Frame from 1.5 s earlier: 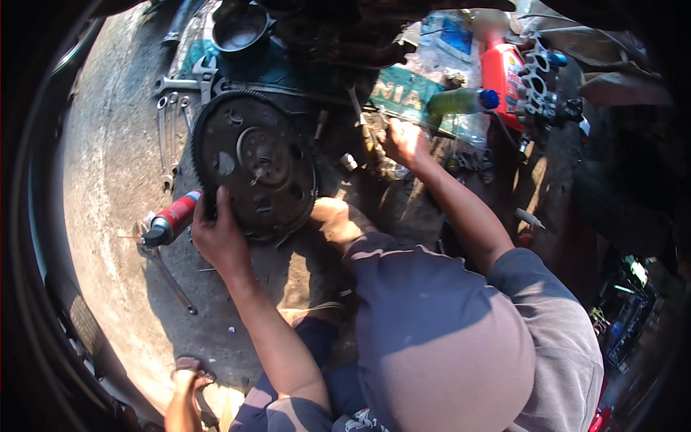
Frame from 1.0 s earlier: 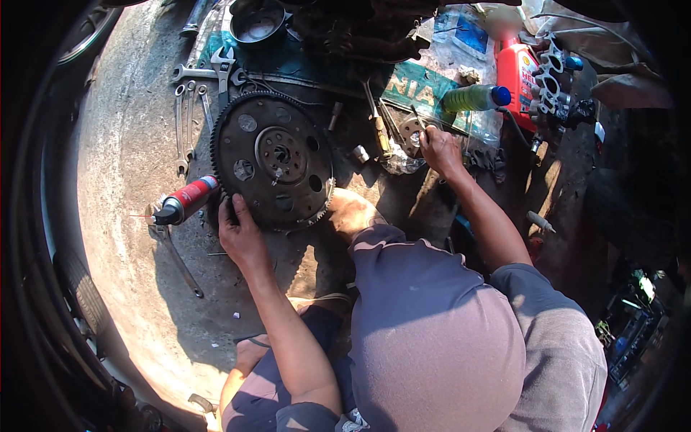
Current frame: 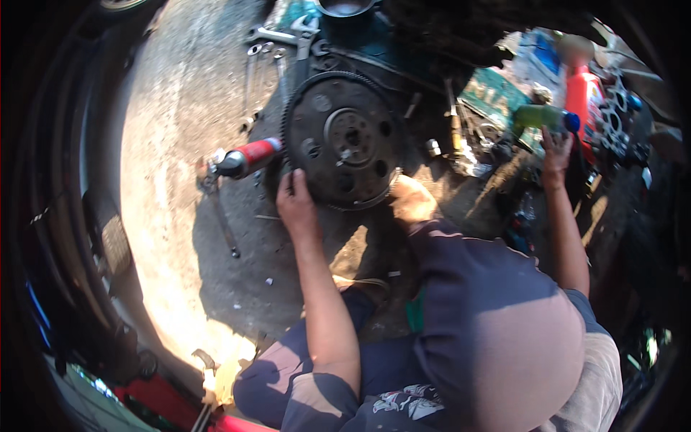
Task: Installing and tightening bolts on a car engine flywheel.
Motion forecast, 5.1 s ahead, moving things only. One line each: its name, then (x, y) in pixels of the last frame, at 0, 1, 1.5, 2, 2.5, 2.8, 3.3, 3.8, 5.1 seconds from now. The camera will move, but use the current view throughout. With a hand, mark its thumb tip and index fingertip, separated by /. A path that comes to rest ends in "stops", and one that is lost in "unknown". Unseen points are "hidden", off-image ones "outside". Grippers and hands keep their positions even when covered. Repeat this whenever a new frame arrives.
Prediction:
toothed metal flywheel: (343, 140) (329, 122) stops
green plastic bottle with blue cap: (544, 119) (530, 119) (383, 132) (341, 140) (339, 79) (372, 77) (400, 100) (417, 140) (406, 156)
left hand: (298, 170)/(300, 169) (259, 124)/(278, 115) (265, 133)/(286, 116) (267, 132)/(287, 112) (272, 130)/(288, 114) (272, 133)/(287, 119) (272, 134)/(286, 121) (272, 134)/(286, 119) (273, 124)/(287, 111)
right hand: (542, 131)/(558, 125) (520, 121)/(535, 107) (400, 163)/(396, 121) (374, 162)/(356, 120) (361, 107)/(357, 75) (384, 103)/(389, 77) (408, 126)/(418, 100) (422, 163)/(430, 134) (412, 179)/(419, 150)

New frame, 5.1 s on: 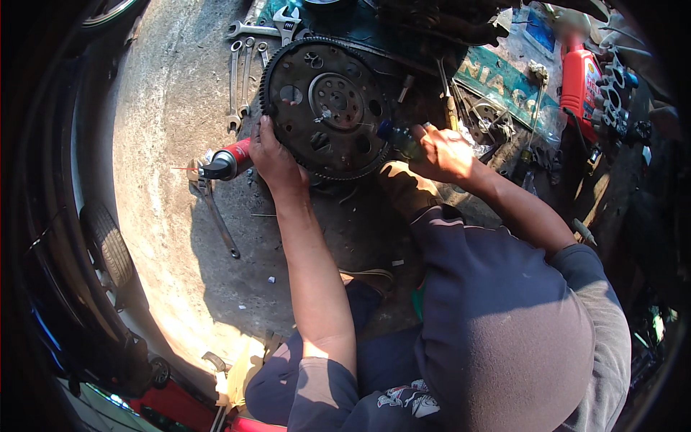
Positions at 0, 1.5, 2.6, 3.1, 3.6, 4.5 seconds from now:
green plastic bottle with blue cap: (406, 140) (541, 103) (543, 92) stops
small brush with metal ferrule: hidden hidden hidden (439, 117) (332, 131) (326, 139)
left hand: (264, 116)/(279, 102) (274, 117)/(282, 107) (270, 134)/(280, 121) (254, 140)/(283, 116) (244, 144)/(282, 113) (242, 142)/(278, 113)
right hand: (414, 164)/(419, 134) (518, 104)/(544, 95) (487, 130)/(492, 121) (437, 127)/(434, 116) (353, 155)/(349, 147) (352, 148)/(347, 140)

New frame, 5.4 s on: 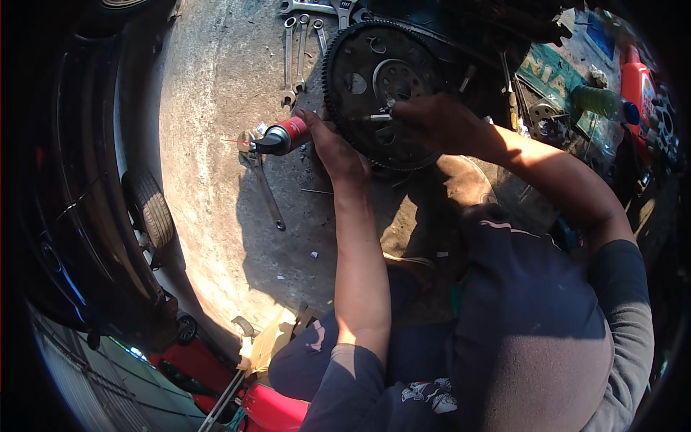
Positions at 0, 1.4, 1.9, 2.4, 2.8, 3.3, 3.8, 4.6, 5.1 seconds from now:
small brush with metal ferrule: (380, 118) (375, 105) (382, 107) (380, 99) (382, 96) (390, 123) (398, 121) (387, 103) (375, 80)
left hand: (296, 112)/(339, 82) (291, 109)/(341, 77) (290, 109)/(342, 78) (291, 100)/(344, 72) (295, 108)/(342, 79) (309, 107)/(346, 84) (306, 106)/(345, 83) (325, 102)/(345, 92) (330, 101)/(350, 96)
right hand: (406, 129)/(402, 117) (409, 124)/(404, 111) (407, 119)/(408, 111) (401, 115)/(404, 101) (401, 121)/(399, 109) (410, 130)/(409, 124) (419, 128)/(413, 118) (405, 114)/(403, 104) (395, 96)/(393, 85)

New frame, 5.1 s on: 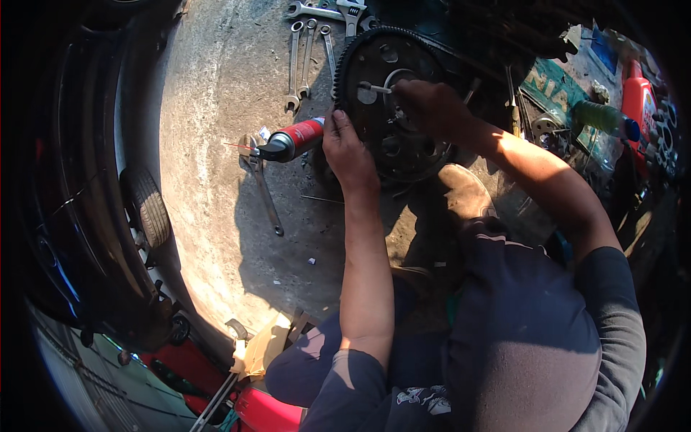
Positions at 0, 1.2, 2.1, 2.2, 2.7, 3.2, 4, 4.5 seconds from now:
toothed metal flywheel: (395, 104) (396, 116) stops
small brush with metal ferrule: (380, 90) (379, 88) (371, 87) (375, 77) (368, 86) (371, 94) (389, 103) (390, 98)
left hand: (335, 109)/(355, 105) (340, 128)/(341, 126) (343, 124)/(344, 123) (341, 127)/(342, 124) (341, 127)/(339, 124) (341, 128)/(339, 123) (343, 131)/(344, 129) (341, 134)/(343, 131)
right hand: (399, 107)/(398, 96) (394, 101)/(394, 93) (389, 93)/(387, 86) (388, 88)/(388, 81) (383, 92)/(383, 84) (390, 94)/(387, 86) (405, 109)/(404, 102) (406, 111)/(400, 101)

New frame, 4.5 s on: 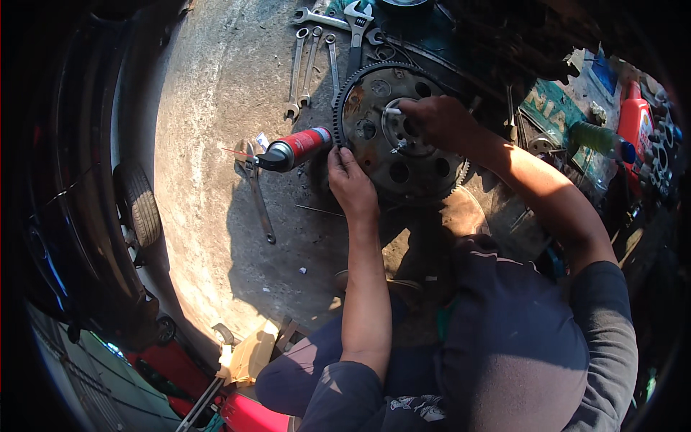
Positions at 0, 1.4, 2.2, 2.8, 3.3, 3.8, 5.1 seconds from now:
small brush with metal ferrule: (393, 111) (391, 86) (404, 78) (413, 80) (408, 84) (412, 84) (417, 92)
left hand: (343, 145)/(344, 141) (342, 144)/(345, 140) (347, 148)/(351, 146) (345, 149)/(351, 146) (350, 156)/(355, 152) stops
right hand: (408, 125)/(403, 115) (401, 97)/(399, 90) (415, 83)/(413, 76) (424, 85)/(423, 82) (423, 86)/(416, 75) (428, 84)/(419, 75) (430, 100)/(429, 94)

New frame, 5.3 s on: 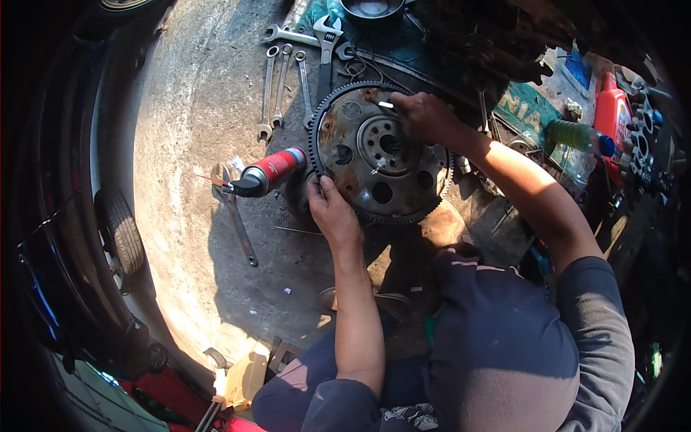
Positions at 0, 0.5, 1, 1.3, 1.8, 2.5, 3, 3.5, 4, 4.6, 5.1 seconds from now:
small brush with metal ferrule: (385, 105) (388, 101) (406, 101) (398, 103) (390, 121) (406, 124) (401, 138) (394, 153) (398, 134) (431, 121) (430, 124)
right hand: (398, 113)/(397, 109) (403, 106)/(399, 101) (413, 106)/(413, 102) (409, 112)/(411, 106) (404, 127)/(404, 122) (419, 132)/(417, 125) (415, 145)/(414, 142) (412, 157)/(410, 152) (412, 142)/(410, 132) (435, 134)/(434, 124) (440, 135)/(434, 124)

